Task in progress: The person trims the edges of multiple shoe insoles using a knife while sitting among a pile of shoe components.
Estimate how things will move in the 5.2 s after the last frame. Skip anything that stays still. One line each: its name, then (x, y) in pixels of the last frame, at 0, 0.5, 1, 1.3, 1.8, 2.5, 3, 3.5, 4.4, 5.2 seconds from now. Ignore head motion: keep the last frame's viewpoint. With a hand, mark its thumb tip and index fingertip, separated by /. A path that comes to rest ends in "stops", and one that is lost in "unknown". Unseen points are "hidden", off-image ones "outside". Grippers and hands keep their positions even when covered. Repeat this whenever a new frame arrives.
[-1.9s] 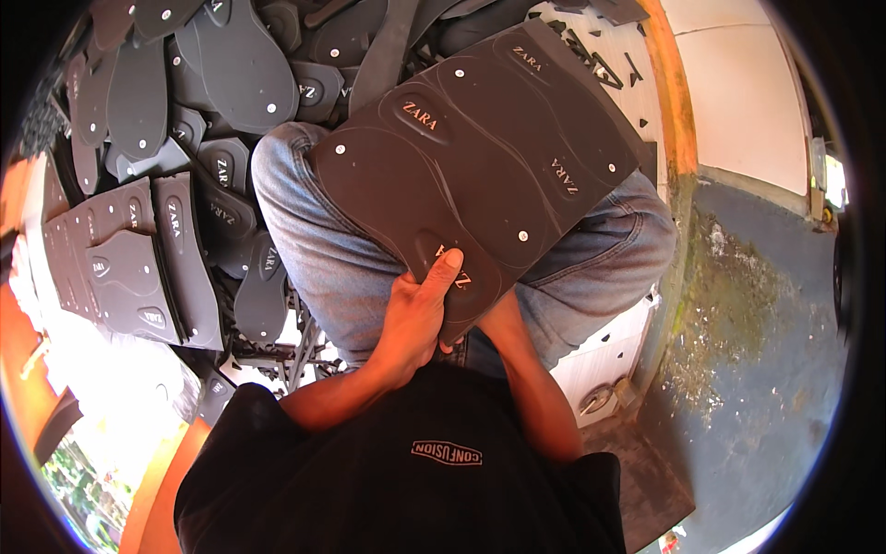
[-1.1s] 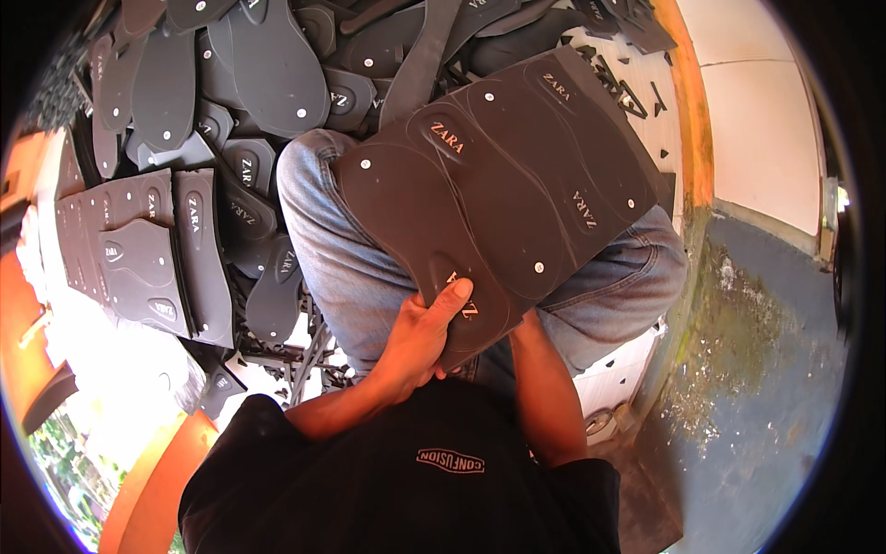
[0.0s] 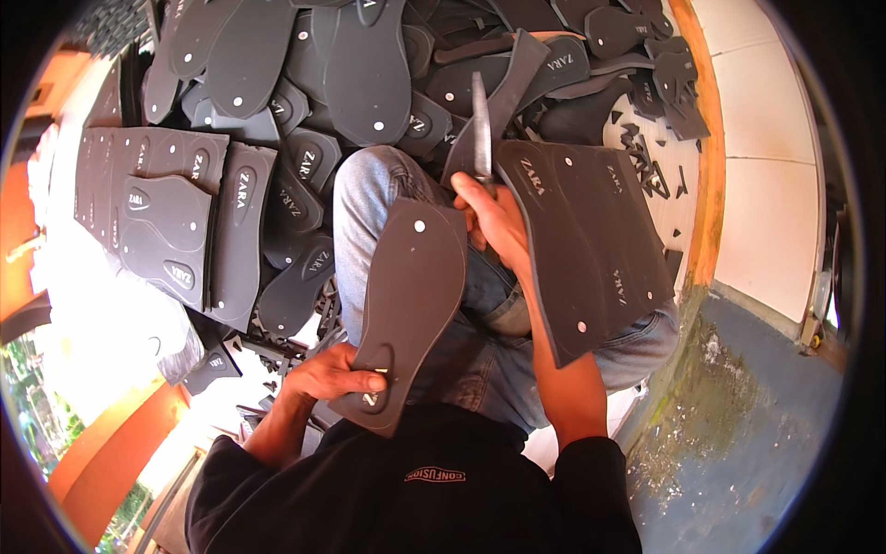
pointed trimming knife: (482, 145) (536, 291) (530, 347) (527, 301) (674, 304) (558, 349) (567, 310) (530, 337) (672, 272) (561, 353)
black ZARA insole: (404, 307) (444, 343) (460, 363) (467, 371) (513, 251) (485, 266) (474, 273) (453, 353) (506, 293) (482, 258)
left hand: (381, 377)/(386, 380) (457, 256)/(463, 264) (495, 294)/(493, 303) (506, 310)/(504, 312) (521, 296)/(521, 286) (517, 314)/(518, 318) (478, 312)/(477, 306) (494, 272)/(499, 281) (512, 251)/(520, 260) (541, 317)/(537, 317)
right hand: (449, 194)/(462, 219) (496, 321)/(502, 336) (522, 353)/(532, 367) (519, 313)/(528, 316) (625, 289)/(610, 295) (546, 357)/(549, 376) (520, 345)/(516, 354) (517, 348)/(530, 369) (612, 274)/(600, 287) (547, 364)/(550, 384)

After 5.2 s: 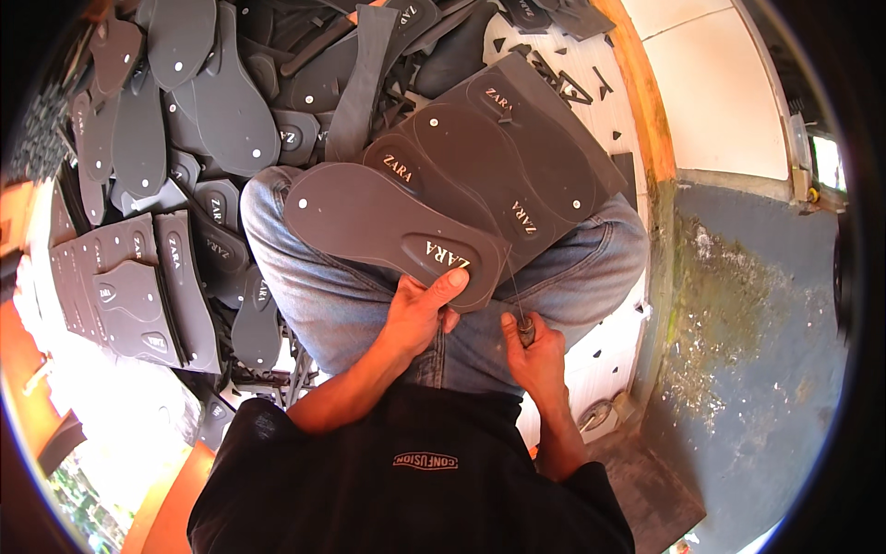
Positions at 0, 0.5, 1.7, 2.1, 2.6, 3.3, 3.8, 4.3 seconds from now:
black ZARA insole sheet: (498, 152) (498, 152) (492, 165) (480, 225) (471, 223) (436, 198) (423, 209) (425, 202)
pointed trimming knife: (519, 302) (502, 261) (537, 263) (531, 338) (510, 350) (482, 320) hidden hidden
black ZARA insole: (395, 233) (393, 242) (227, 97) stops
left hand: (461, 270)/(465, 272) (456, 308)/(458, 295) (464, 241)/(462, 236) (422, 290)/(433, 279) (425, 287)/(433, 276) (419, 294)/(419, 281) (398, 308)/(402, 289) (395, 309)/(399, 288)
right hand: (506, 318)/(519, 337) (483, 272)/(491, 282) (506, 278)/(510, 297) (507, 358)/(521, 374) (500, 366)/(511, 379) (468, 321)/(475, 318) (445, 299)/(445, 268) (417, 268)/(417, 241)

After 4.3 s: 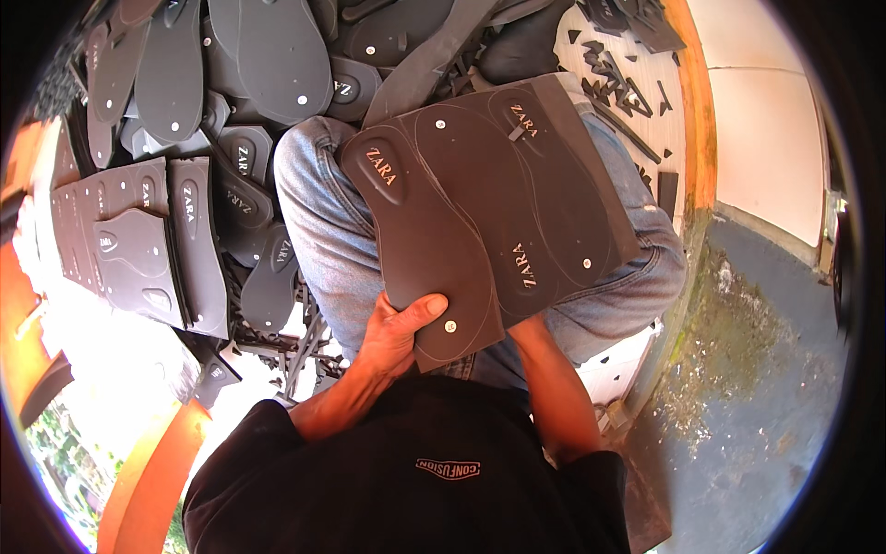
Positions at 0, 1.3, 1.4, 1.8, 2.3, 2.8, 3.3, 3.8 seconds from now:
black ZARA insole sheet: (519, 201) (578, 164) stops
pointed trimming knife: hidden (640, 225) (622, 274) (518, 306) (513, 295) (601, 223) (557, 307) (536, 259)
black ZARA insole: (422, 247) (409, 272) (425, 242) (418, 320) (435, 334) (420, 192) (472, 210) (441, 223)
left hand: (442, 298)/(444, 273) (237, 230)/(314, 220) (241, 203)/(309, 171) (425, 208)/(425, 214) (471, 245)/(454, 244) (322, 158)/(341, 148) (533, 269)/(532, 262) (504, 294)/(504, 279)
right hand: (464, 254)/(468, 225) (557, 252)/(551, 253) (556, 290)/(550, 295) (509, 315)/(528, 330) (506, 298)/(524, 318) (567, 229)/(568, 250) (547, 316)/(553, 336) (531, 279)/(539, 285)

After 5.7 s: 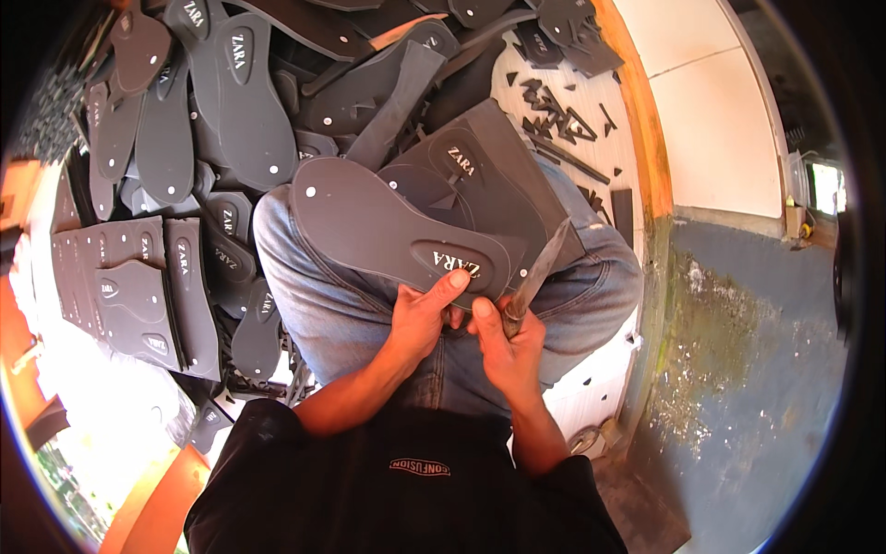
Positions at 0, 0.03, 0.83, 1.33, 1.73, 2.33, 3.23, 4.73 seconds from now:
pointed trimming knife: (534, 280) (533, 287) (479, 297) (512, 310) (503, 305) (499, 257) (454, 258) (473, 244)
black-handled knife: hidden hidden hidden hidden hidden (384, 132) (440, 249) (408, 243)
black ZARA insole: (399, 233) (399, 235) (394, 272) outside stops
left hand: (458, 274)/(460, 271) (459, 273)/(460, 272) (438, 318)/(440, 312) outside (332, 81)/(328, 68) (355, 190)/(377, 199) (389, 298)/(401, 313) (370, 297)/(380, 298)
right hand: (483, 303)/(491, 319) (484, 310)/(493, 326) (470, 308)/(480, 317) (494, 312)/(504, 331) (489, 309)/(501, 324) (500, 297)/(494, 289) (469, 288)/(472, 295) (488, 275)/(487, 280)

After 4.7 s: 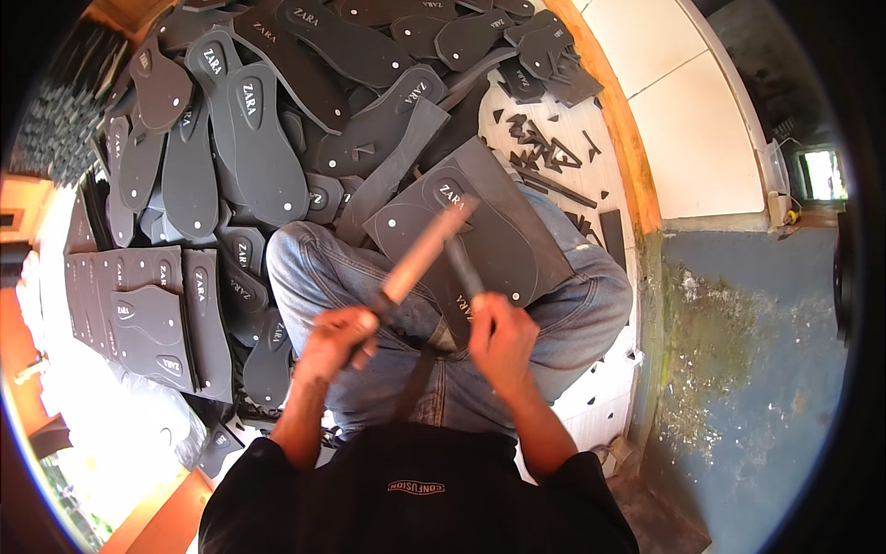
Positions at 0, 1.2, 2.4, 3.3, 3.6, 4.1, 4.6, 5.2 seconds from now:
black ZARA insole sheet: (468, 235) (468, 235) (294, 259) (344, 271) (389, 241) (432, 261) (417, 274) (449, 266)
pointed trimming knife: (465, 270) (564, 301) (430, 180) (578, 158) (581, 197) (580, 291) (555, 282) (579, 292)
black-handled knife: (408, 273) (398, 122) (398, 122) (555, 154) (547, 157) (536, 161) stops
black ZARA insole: (263, 145) (263, 145) (263, 145) (263, 145) (263, 145) (263, 145) (263, 145) (292, 115)
black ZARA insole: (219, 86) (219, 86) (219, 86) (219, 86) (219, 86) (219, 86) (219, 86) (246, 61)
left hand: (374, 321)/(383, 323) (378, 243)/(357, 229) (286, 316)/(285, 304) (386, 358)/(369, 331) (370, 335)/(360, 307) (420, 322)/(416, 306) (422, 380)/(425, 390) (322, 166)/(297, 127)
right hand: (479, 296)/(480, 303) (537, 317)/(541, 304) (407, 182)/(434, 172) (562, 177)/(572, 187) (557, 200)/(574, 199) (552, 313)/(552, 310) (513, 302)/(530, 291) (537, 308)/(550, 300)

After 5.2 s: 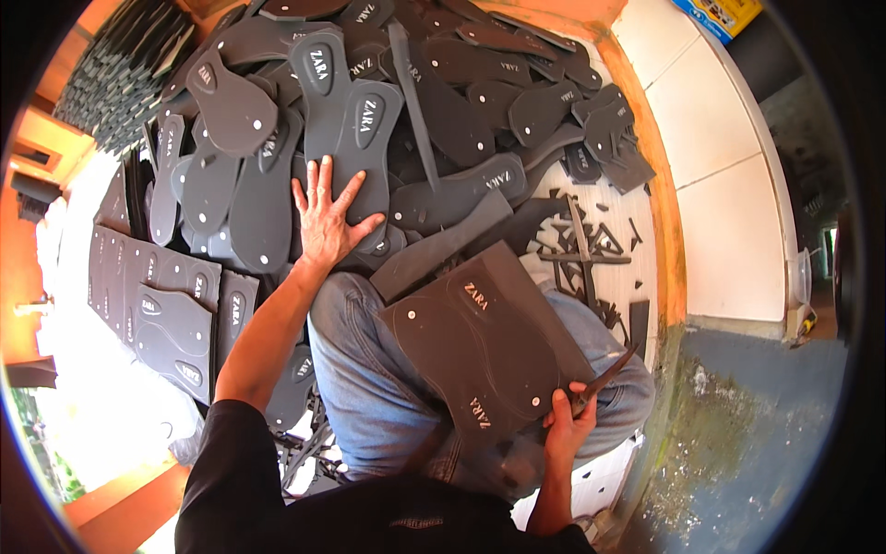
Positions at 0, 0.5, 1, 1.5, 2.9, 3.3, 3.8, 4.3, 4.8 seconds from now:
black ZARA insole sheet: (485, 339) (485, 347) (483, 336) (477, 332) (542, 370) (532, 359) (501, 366) (564, 379) (564, 368)
pointed trimming knife: (599, 384) (590, 391) (583, 383) (581, 378) (628, 449) (627, 459) (630, 428) (644, 459) (638, 449)
black ZARA insole: (360, 159) (308, 93) (308, 93) (349, 80) hidden hidden hidden hidden hidden
bunch of black rubber scraps: hidden hidden hidden hidden (480, 247) (496, 243) (496, 243) (496, 243) (534, 233)
left hand: (381, 219)/(363, 174) (444, 108)/(436, 82) (349, 268)/(386, 234) (387, 218)/(417, 177) (485, 201)/(452, 200) (486, 167)/(495, 156) (392, 330)/(413, 320) (528, 286)/(495, 225) (521, 277)/(507, 226)
right hand: (559, 393)/(572, 387) (550, 401)/(561, 398) (549, 394)/(558, 391) (544, 390)/(553, 388) (594, 436)/(603, 435) (591, 444)/(604, 441) (584, 424)/(597, 422) (616, 446)/(624, 447) (609, 439)/(619, 439)

